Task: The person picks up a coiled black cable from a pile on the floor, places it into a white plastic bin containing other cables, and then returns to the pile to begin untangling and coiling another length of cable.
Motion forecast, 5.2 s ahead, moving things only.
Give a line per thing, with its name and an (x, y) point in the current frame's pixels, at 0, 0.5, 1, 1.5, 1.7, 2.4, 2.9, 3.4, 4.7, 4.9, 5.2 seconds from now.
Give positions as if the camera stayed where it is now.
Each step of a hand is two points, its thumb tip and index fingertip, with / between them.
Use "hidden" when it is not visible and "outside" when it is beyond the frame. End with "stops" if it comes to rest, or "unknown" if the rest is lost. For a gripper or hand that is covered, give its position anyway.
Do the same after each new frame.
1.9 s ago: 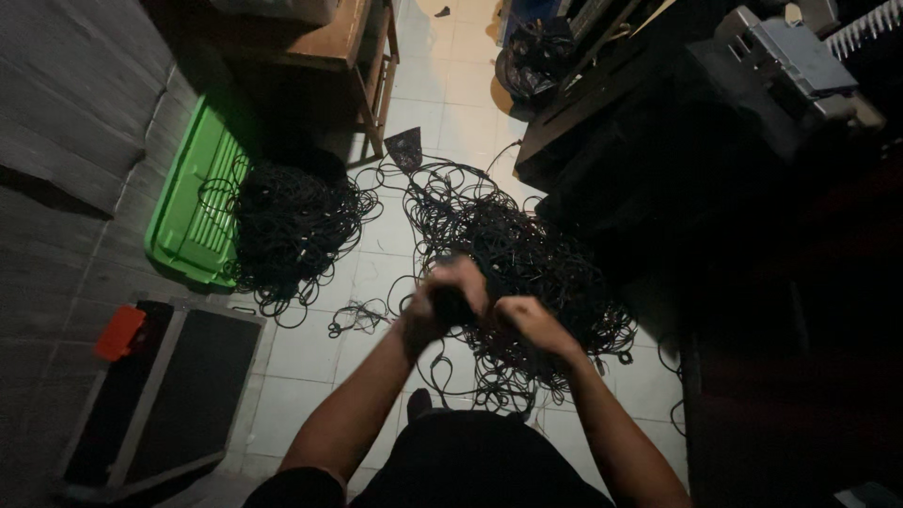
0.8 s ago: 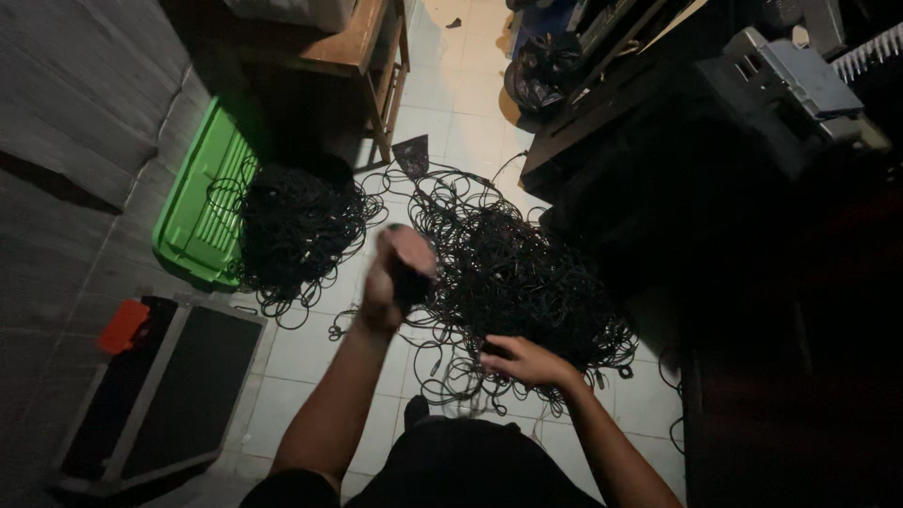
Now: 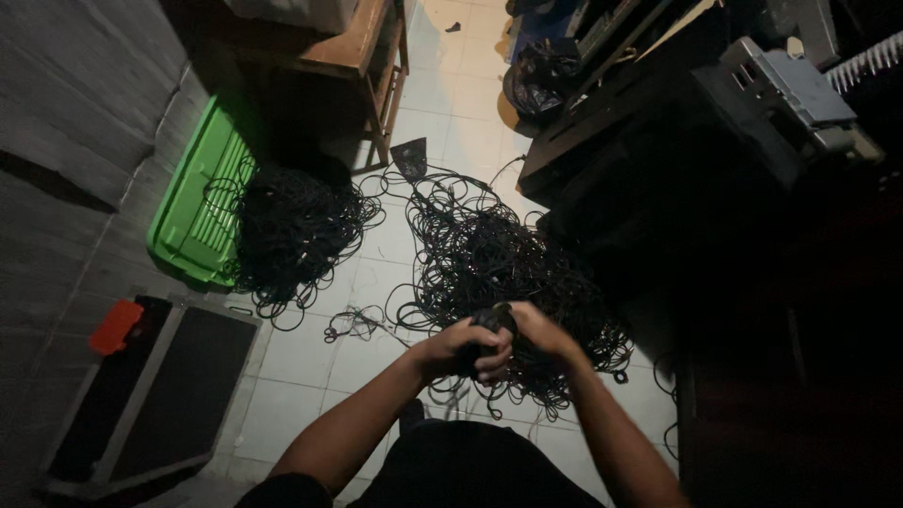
coiled black cable: (484, 339) (399, 267) (489, 361) (376, 244) (447, 283) (408, 278) (378, 220) (472, 388) (502, 333) (494, 348) (481, 322)
left hand: (495, 339)/(484, 354) (389, 236)/(402, 256) (506, 368)/(502, 370) (395, 223)/(402, 233) (477, 289)/(460, 304) (399, 254)/(403, 274) (418, 230)/(409, 230) (473, 407)/(483, 405) (518, 330)/(522, 336) (512, 366)/(510, 366) (482, 322)/(475, 331)
right hand: (505, 309)/(492, 320) (475, 367)/(471, 357) (504, 304)/(511, 314) (483, 362)/(485, 365) (505, 328)/(517, 328) (482, 331)/(479, 339) (510, 353)/(502, 352) (630, 244)/(623, 242) (530, 344)/(535, 328) (516, 336)/(527, 323) (512, 301)/(507, 305)

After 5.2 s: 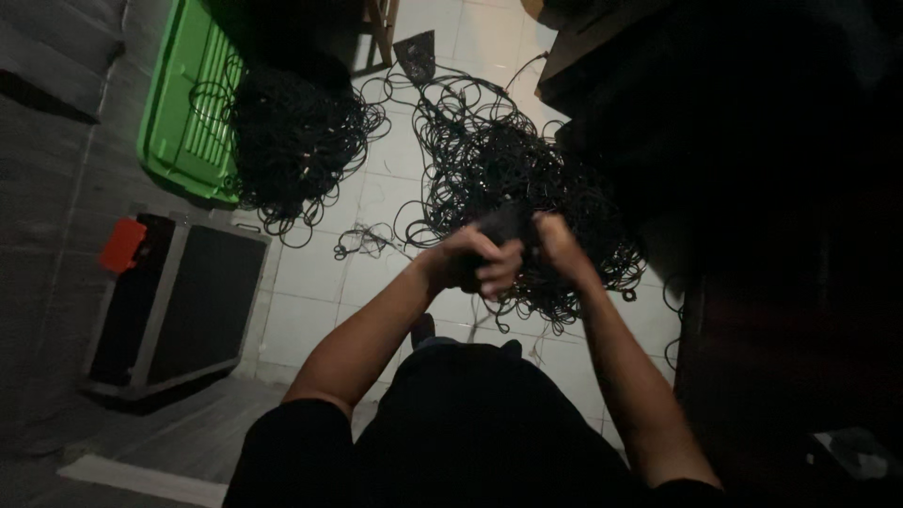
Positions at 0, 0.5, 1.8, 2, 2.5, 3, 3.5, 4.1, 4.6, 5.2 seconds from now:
coiled black cable: (492, 247) (385, 162) (466, 235) (457, 281) (451, 208) (538, 335) (370, 145) (497, 255) (402, 195) (502, 321)
left hand: (493, 251)/(485, 260) (355, 112)/(363, 133) (484, 215)/(484, 225) (459, 298)/(464, 293) (429, 172)/(429, 194) (538, 327)/(522, 343) (380, 124)/(387, 133) (501, 275)/(499, 280) (411, 165)/(422, 185) (506, 354)/(515, 349)
right hand: (526, 224)/(521, 227) (482, 265)/(479, 256) (542, 207)/(535, 210) (583, 188)/(573, 191) (522, 240)/(504, 272) (622, 143)/(601, 158) (511, 288)/(516, 292) (538, 221)/(533, 213) (502, 342)/(503, 333) (531, 272)/(531, 272)

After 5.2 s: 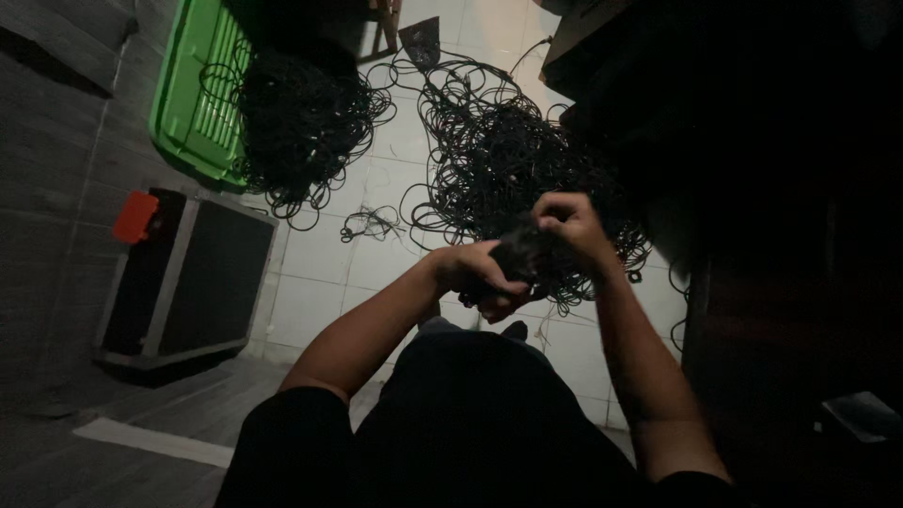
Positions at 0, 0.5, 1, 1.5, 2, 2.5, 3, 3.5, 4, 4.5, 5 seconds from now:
coiled black cable: (511, 264) (408, 156) (506, 252) (477, 220) (476, 190) (272, 149) (468, 182) (431, 125) (500, 201) (410, 101) (515, 227)
left hand: (515, 286)/(523, 284) (411, 140)/(418, 150) (524, 276)/(521, 271) (444, 218)/(449, 229) (461, 171)/(462, 185) (231, 117)/(245, 133) (469, 151)/(471, 163) (450, 90)/(456, 105) (506, 189)/(503, 210) (456, 92)/(459, 112) (539, 240)/(539, 243)
right hand: (538, 219)/(538, 223) (495, 287)/(489, 286) (535, 257)/(537, 237) (540, 197)/(534, 200) (504, 232)/(496, 211) (743, 152)/(738, 164) (508, 186)/(498, 197) (513, 232)/(520, 230) (546, 175)/(536, 190) (523, 256)/(518, 243) (540, 181)/(543, 188)

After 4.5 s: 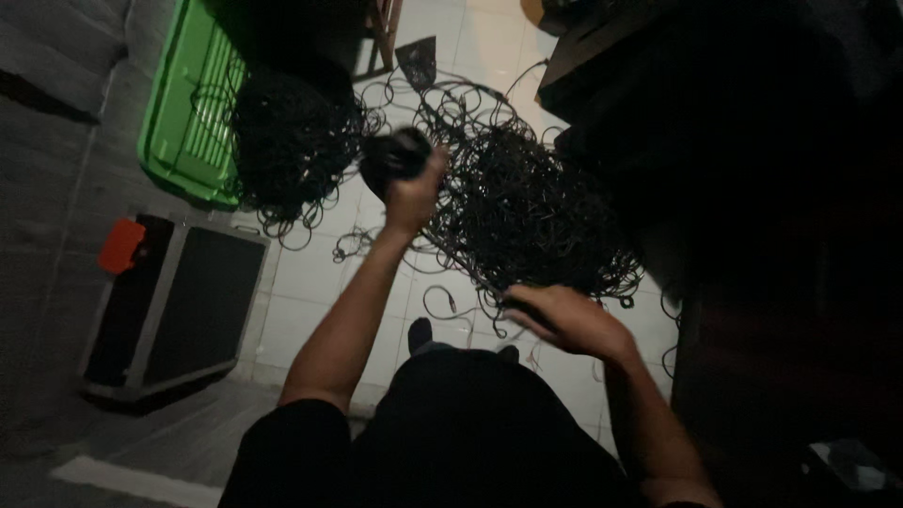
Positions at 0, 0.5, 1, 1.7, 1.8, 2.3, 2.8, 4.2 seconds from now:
coiled black cable: (398, 162) (503, 286) (423, 206) (503, 286) (496, 290) (469, 262) (454, 227) (497, 304)
left hand: (445, 151)/(448, 168) (526, 309)/(527, 306) (421, 191)/(435, 200) (517, 304)/(522, 294) (515, 309)/(520, 298) (464, 258)/(470, 271) (487, 227)/(479, 235) (512, 279)/(517, 312)
right hand: (510, 319)/(506, 303) (530, 236)/(533, 242) (489, 279)/(495, 297) (538, 257)/(537, 248) (530, 259)/(533, 253) (502, 259)/(500, 263) (530, 270)/(525, 255) (595, 189)/(588, 189)

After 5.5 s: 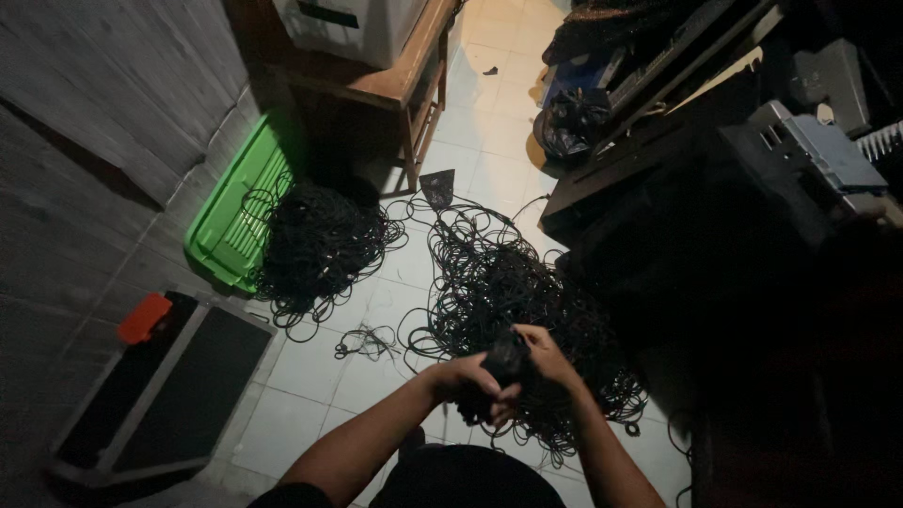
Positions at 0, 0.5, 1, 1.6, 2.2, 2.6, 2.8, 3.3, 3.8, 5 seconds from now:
coiled black cable: (495, 373) (413, 252) (511, 379) (424, 270) (511, 384) (493, 360) (495, 361) (511, 355) (520, 350) (513, 369)
left hand: (495, 392)/(503, 393) (461, 258)/(452, 270) (505, 394)/(514, 400) (457, 270)/(461, 264) (485, 374)/(494, 401) (461, 328)/(476, 366) (478, 334)/(493, 377) (501, 356)/(508, 325) (514, 355)/(513, 315) (509, 378)/(494, 331)
right hand: (514, 336)/(509, 340) (517, 397)/(516, 394) (544, 336)/(543, 340) (501, 384)/(500, 375) (518, 332)/(510, 329) (518, 366)/(510, 317) (514, 370)/(513, 317) (544, 331)/(537, 316) (527, 337)/(520, 330) (532, 353)/(521, 351)

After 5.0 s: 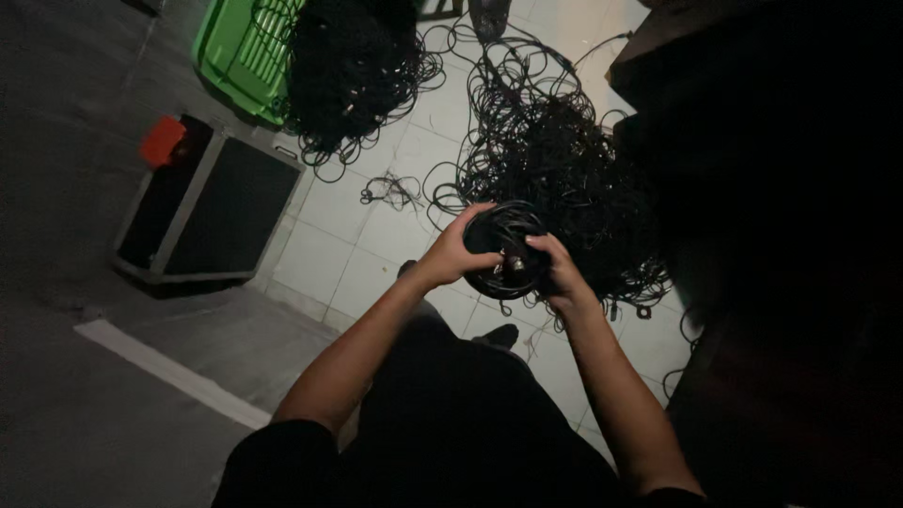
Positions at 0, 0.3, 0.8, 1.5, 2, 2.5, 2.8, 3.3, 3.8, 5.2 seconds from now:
coiled black cable: (505, 251) (444, 213) (425, 134) outside outside outside outside outside outside hidden
left hand: (496, 261)/(492, 207) (434, 214)/(429, 179) (412, 139)/(409, 90) outside outside outside outside outside outside outside
right hand: (530, 237)/(521, 231) (461, 197)/(455, 194) (447, 124)/(444, 120) outside outside outside outside outside outside outside

